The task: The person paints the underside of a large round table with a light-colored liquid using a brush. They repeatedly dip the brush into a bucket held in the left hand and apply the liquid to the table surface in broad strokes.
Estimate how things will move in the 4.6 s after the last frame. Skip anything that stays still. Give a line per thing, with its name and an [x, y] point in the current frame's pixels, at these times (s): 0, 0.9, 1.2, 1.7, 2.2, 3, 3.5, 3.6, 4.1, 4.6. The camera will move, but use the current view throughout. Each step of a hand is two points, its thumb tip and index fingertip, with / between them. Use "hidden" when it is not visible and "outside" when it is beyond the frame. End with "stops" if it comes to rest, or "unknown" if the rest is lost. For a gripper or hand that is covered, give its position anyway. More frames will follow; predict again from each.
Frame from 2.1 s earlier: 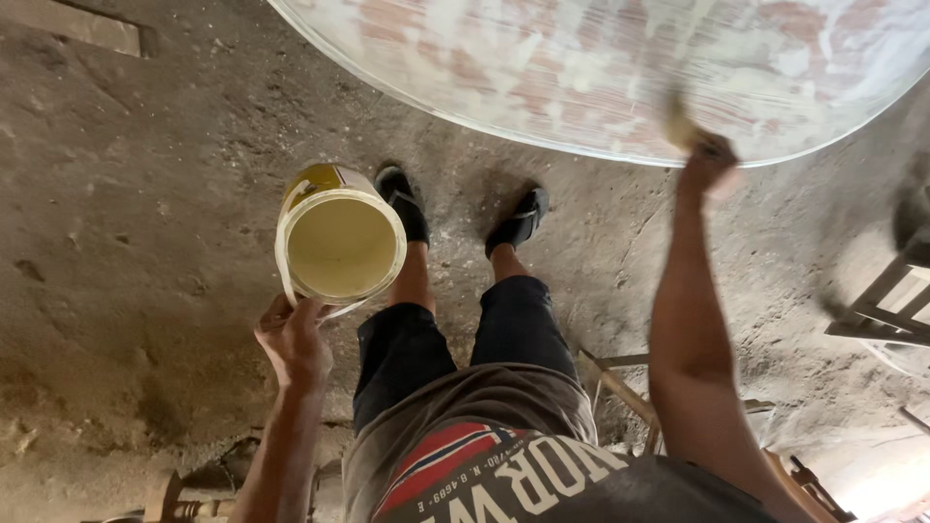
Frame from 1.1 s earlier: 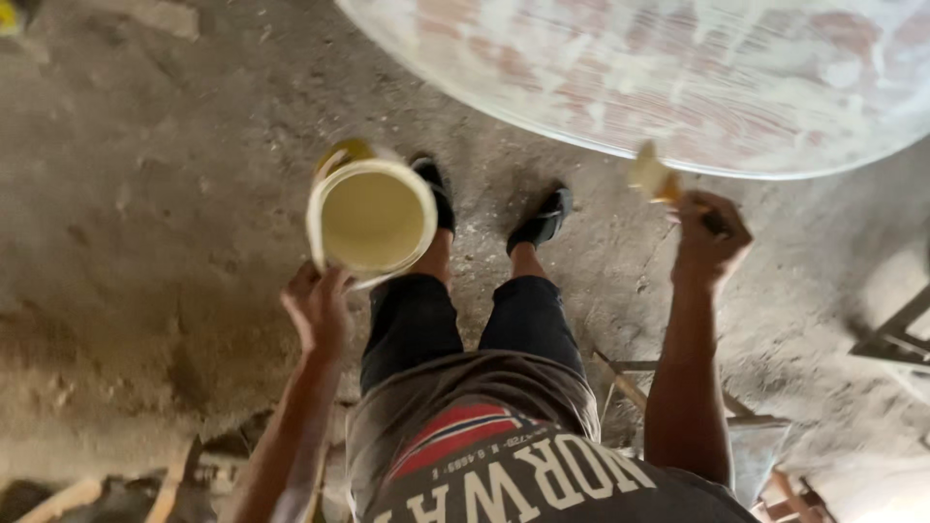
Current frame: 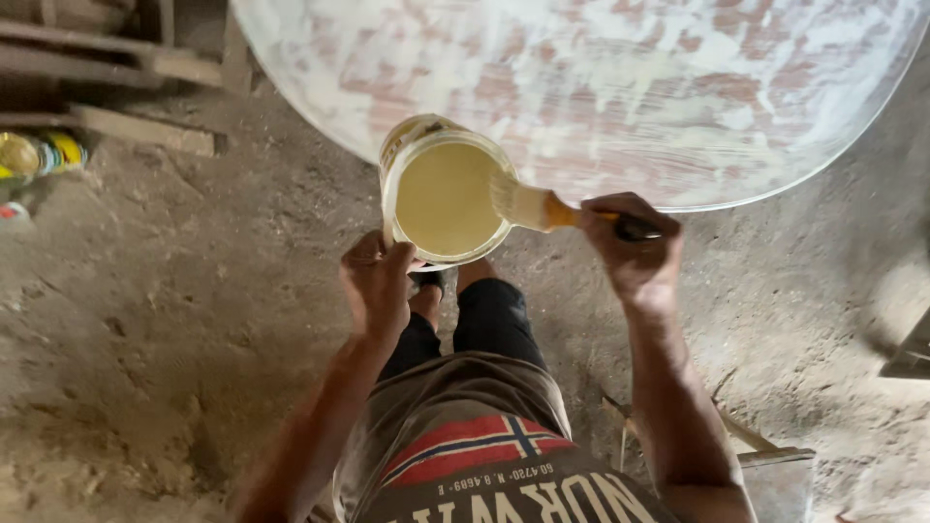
yellow and white paint bucket: [445, 193] outside [384, 40] [284, 56] [162, 83] [157, 119] [149, 93] [142, 96] [94, 47] outside
paintbrush with orange and black handle: [559, 212] [583, 49] [592, 49] [503, 34] [589, 41] [278, 18] [369, 50] [456, 73] [293, 80] [398, 108]
left hand: [403, 244]/[406, 256] [414, 48]/[419, 53] [342, 96]/[345, 99] [227, 118]/[234, 121] [116, 151]/[134, 155] [126, 174]/[143, 176] [110, 162]/[121, 166] [102, 163]/[114, 165] [63, 124]/[75, 113] [46, 68]/[51, 55]
right hand: [587, 213]/[585, 210] [584, 69]/[583, 68] [602, 66]/[608, 65] [497, 52]/[495, 49] [591, 45]/[584, 41] [304, 25]/[302, 18] [405, 59]/[397, 57] [498, 56]/[494, 55] [312, 93]/[306, 80] [415, 111]/[416, 110]

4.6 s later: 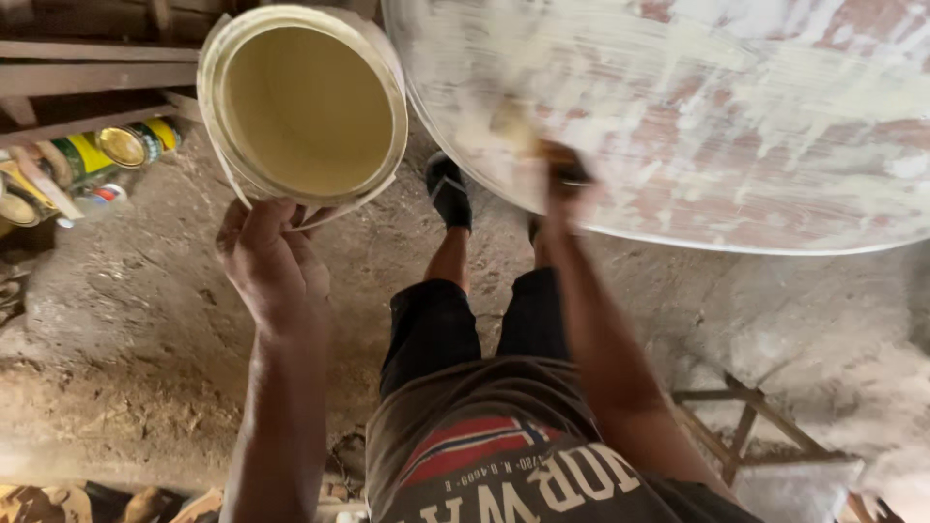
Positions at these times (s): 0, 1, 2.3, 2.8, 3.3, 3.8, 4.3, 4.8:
yellow and white paint bucket: [304, 108] [323, 113] [306, 152] [259, 170] [260, 152] [271, 116] stops
paintbrush with orange and black handle: [535, 142] [641, 192] [735, 121] [453, 155] outside [710, 45] [444, 76] [709, 26]
left hand: [280, 192]/[272, 166] [299, 205]/[293, 180] [281, 251]/[275, 222] [251, 254]/[252, 238] [253, 234]/[257, 230] [255, 208]/[250, 194] [246, 204]/[239, 188] [251, 204]/[243, 190]
right hand: [557, 152]/[551, 143] [623, 197]/[614, 203] [762, 110]/[764, 108] [467, 163]/[458, 152] outside [735, 31]/[733, 33] [474, 90]/[471, 88] [742, 1]/outside

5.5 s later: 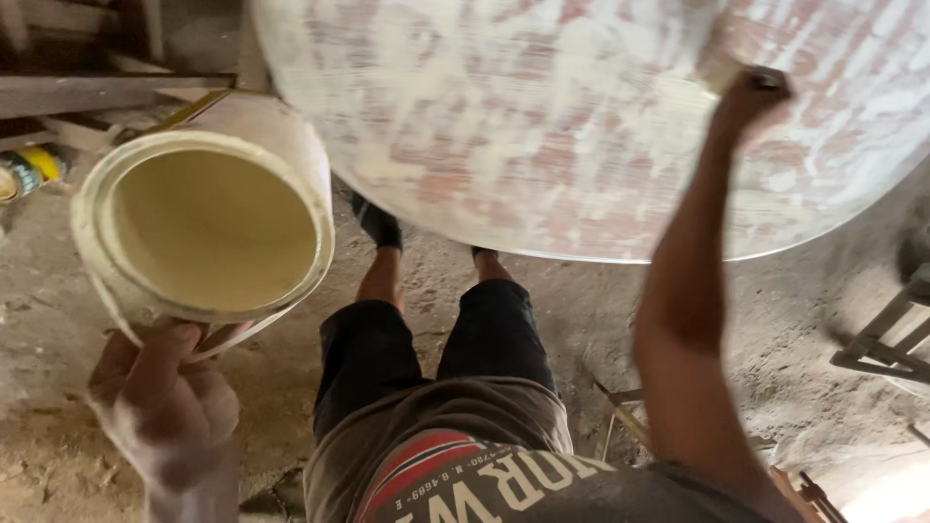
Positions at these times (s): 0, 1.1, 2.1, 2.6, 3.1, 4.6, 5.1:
yellow and white paint bucket: [208, 215] [550, 231] [583, 329] [652, 322] [843, 249] [905, 151] [747, 197]
paintbrush with orange and black handle: [735, 76] [587, 99] [795, 184] [665, 163] outside outside [650, 50]
left hand: [178, 334]/[183, 326] [525, 313]/[521, 295] [564, 400]/[568, 391] [634, 386]/[638, 392] [821, 311]/[808, 320] [852, 206]/[853, 218] [738, 283]/[749, 299]
right hand: [733, 76]/[720, 71] [630, 118]/[625, 115] [820, 177]/[810, 173] [703, 170]/[685, 161] outside outside [661, 75]/[658, 65]

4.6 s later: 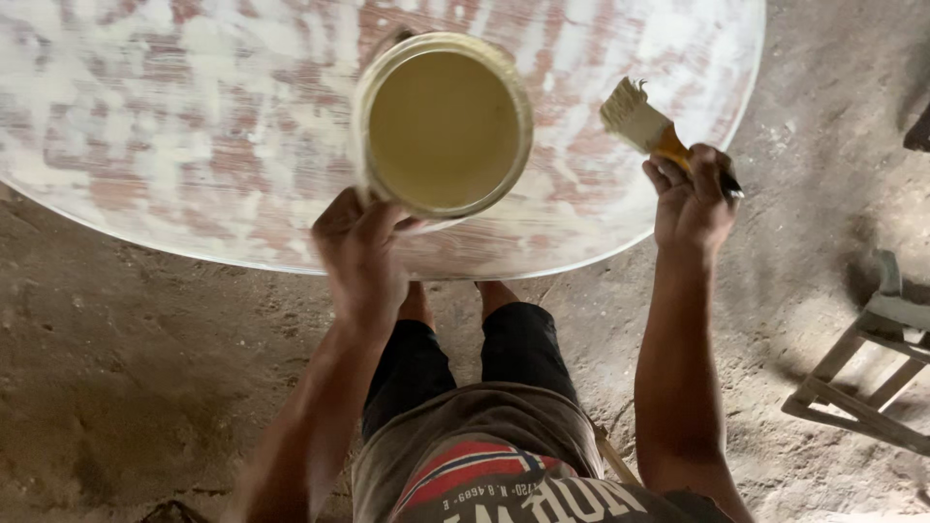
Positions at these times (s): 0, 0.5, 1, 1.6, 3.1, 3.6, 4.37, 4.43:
yellow and white paint bucket: [442, 126] [198, 176] [207, 159] [317, 151] [334, 186] [394, 182] [410, 185] [411, 180]
paintbrush with orange and black handle: [666, 138] [331, 48] [615, 77] [709, 109] [637, 147] [506, 149] [655, 206] [686, 207]
left hand: [395, 192]/[409, 208] [180, 276]/[192, 296] [172, 266]/[170, 289] [269, 247]/[281, 255] [291, 285]/[296, 278] [340, 276]/[342, 297] [349, 268]/[356, 270] [349, 267]/[355, 272]
right hand: [696, 154]/[694, 154] [356, 73]/[348, 64] [623, 71]/[627, 62] [708, 111]/[701, 113] [646, 149]/[642, 146] [538, 169]/[531, 168] [661, 213]/[653, 209] [670, 221]/[662, 220]

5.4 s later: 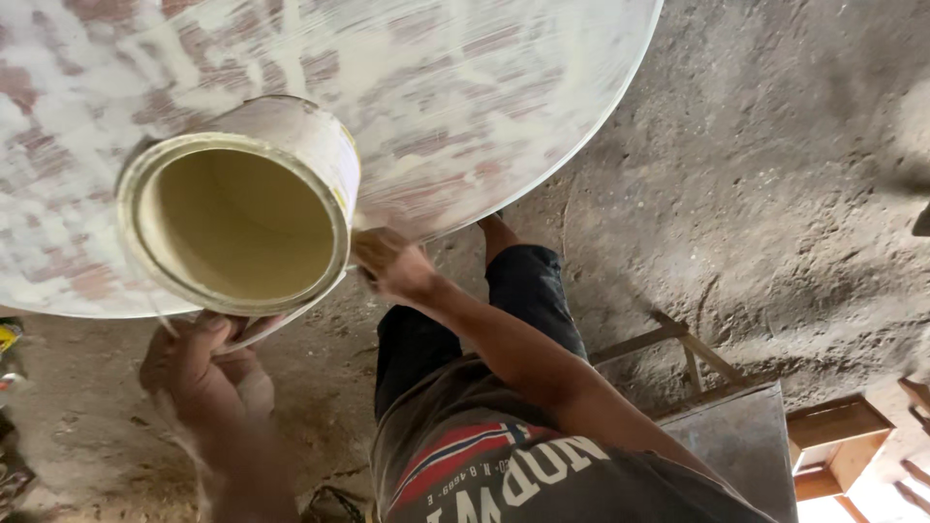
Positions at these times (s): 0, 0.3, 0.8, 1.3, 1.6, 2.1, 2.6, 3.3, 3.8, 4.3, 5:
yellow and white paint bucket: [238, 209] [214, 227] [238, 326] [232, 478] [209, 455] [275, 448] [638, 370] outside outside outside outside
paintbrush with orange and black handle: [357, 253] [520, 129] [437, 226] [899, 382] [875, 509] outside outside outside hidden hidden outside
left hand: [211, 324]/[213, 318] [202, 355]/[222, 364] [221, 444]/[230, 446] outside [193, 517]/[199, 509] [262, 501]/[257, 496] [573, 440]/[562, 429] [858, 147]/[852, 162] outside outside outside
right hand: [380, 250]/[374, 251] [538, 141]/[535, 138] [449, 244]/[442, 237] [918, 412]/[906, 389] outside/[885, 515] outside outside outside unknown

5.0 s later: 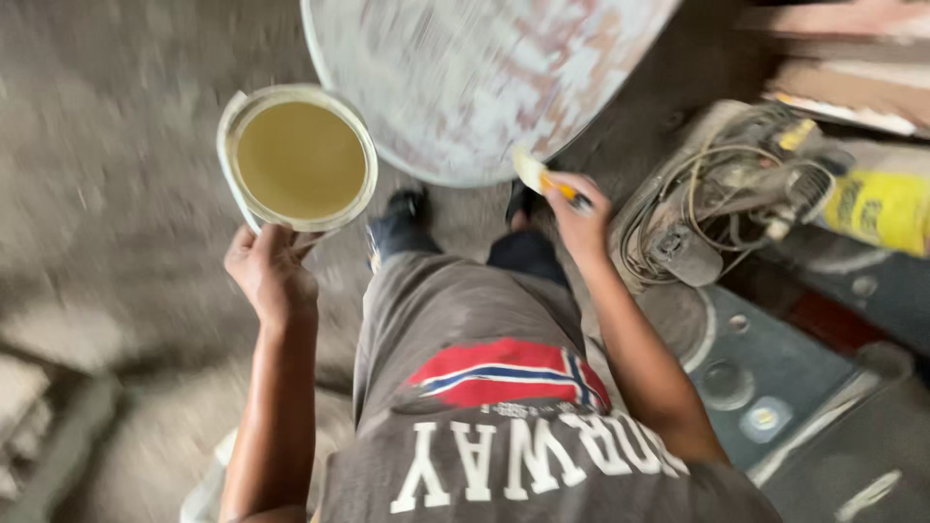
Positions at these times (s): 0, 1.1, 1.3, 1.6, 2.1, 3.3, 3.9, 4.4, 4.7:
yellow and white paint bucket: [299, 158] [413, 266] [405, 260] [409, 255] [419, 245] [444, 239] [480, 210] [554, 94] [564, 51]
paintbrush with orange and black handle: [549, 182] [437, 160] [425, 162] [415, 151] [421, 103] [489, 166] [493, 224] [659, 45] outside
left hand: [280, 224]/[284, 225] [428, 310]/[427, 305] [421, 305]/[419, 298] [421, 297]/[421, 292] [429, 287]/[432, 285] [449, 282]/[451, 277] [485, 260]/[481, 245] [549, 150]/[552, 148] [563, 115]/[565, 104]
right hand: [553, 189]/[555, 178] [448, 159]/[446, 154] [439, 155]/[436, 150] [429, 144]/[426, 140] [421, 114]/[417, 115] [499, 167]/[494, 161] [499, 230]/[491, 225] [684, 33]/[679, 27] outside

